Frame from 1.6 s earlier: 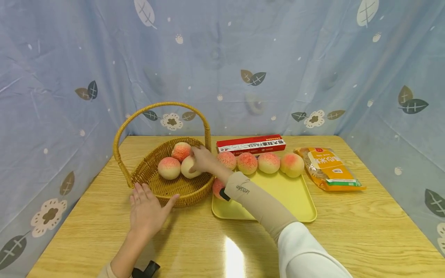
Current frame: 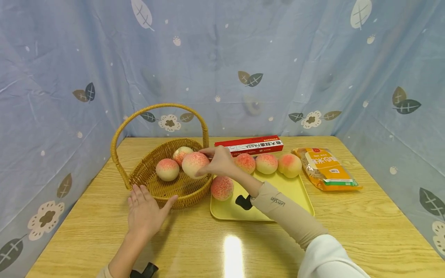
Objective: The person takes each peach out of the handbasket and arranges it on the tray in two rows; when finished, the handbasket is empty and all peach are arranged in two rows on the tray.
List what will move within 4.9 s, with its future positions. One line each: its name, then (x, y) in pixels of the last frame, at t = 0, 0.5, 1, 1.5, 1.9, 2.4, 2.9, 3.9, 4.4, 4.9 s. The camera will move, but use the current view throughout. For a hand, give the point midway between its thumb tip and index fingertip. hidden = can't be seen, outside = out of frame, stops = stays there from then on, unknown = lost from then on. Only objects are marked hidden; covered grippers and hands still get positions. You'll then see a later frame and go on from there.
pink and yellow peach: (195, 165) (220, 168) (244, 172) (250, 181) (248, 185) stops
right hand: (197, 164) (222, 166) (246, 169) (252, 181) (250, 184) (250, 185) (250, 181) (181, 161) (166, 166) (161, 170)

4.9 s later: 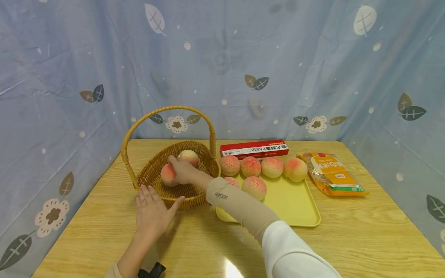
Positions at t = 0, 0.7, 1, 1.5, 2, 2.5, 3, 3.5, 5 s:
pink and yellow peach: (171, 175) (172, 176) (172, 174) (183, 166) (206, 171) (229, 174) (247, 175) (270, 175) (279, 187)
right hand: (168, 172) (171, 174) (171, 174) (184, 165) (207, 169) (231, 172) (252, 172) (276, 172) (283, 184)

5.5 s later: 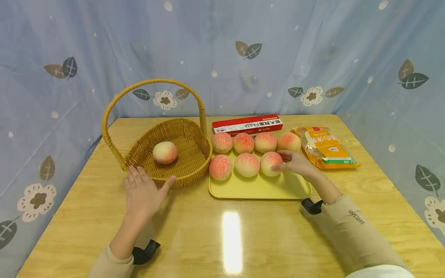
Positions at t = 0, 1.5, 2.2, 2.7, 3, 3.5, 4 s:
pale yellow peach with red blush: (165, 153) (165, 153) (165, 153) (165, 155) (165, 155) (163, 145) (177, 139)
right hand: (276, 158) (192, 144) (173, 143) (169, 151) (166, 156) (166, 144) (182, 138)

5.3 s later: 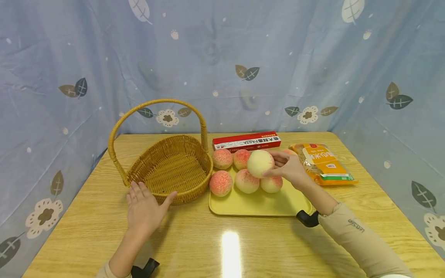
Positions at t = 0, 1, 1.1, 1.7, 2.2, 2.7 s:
pale yellow peach with red blush: (261, 164) (297, 171) (297, 173) (295, 181) (296, 180) hidden
right hand: (267, 163) (303, 171) (303, 172) (301, 180) (302, 178) unknown

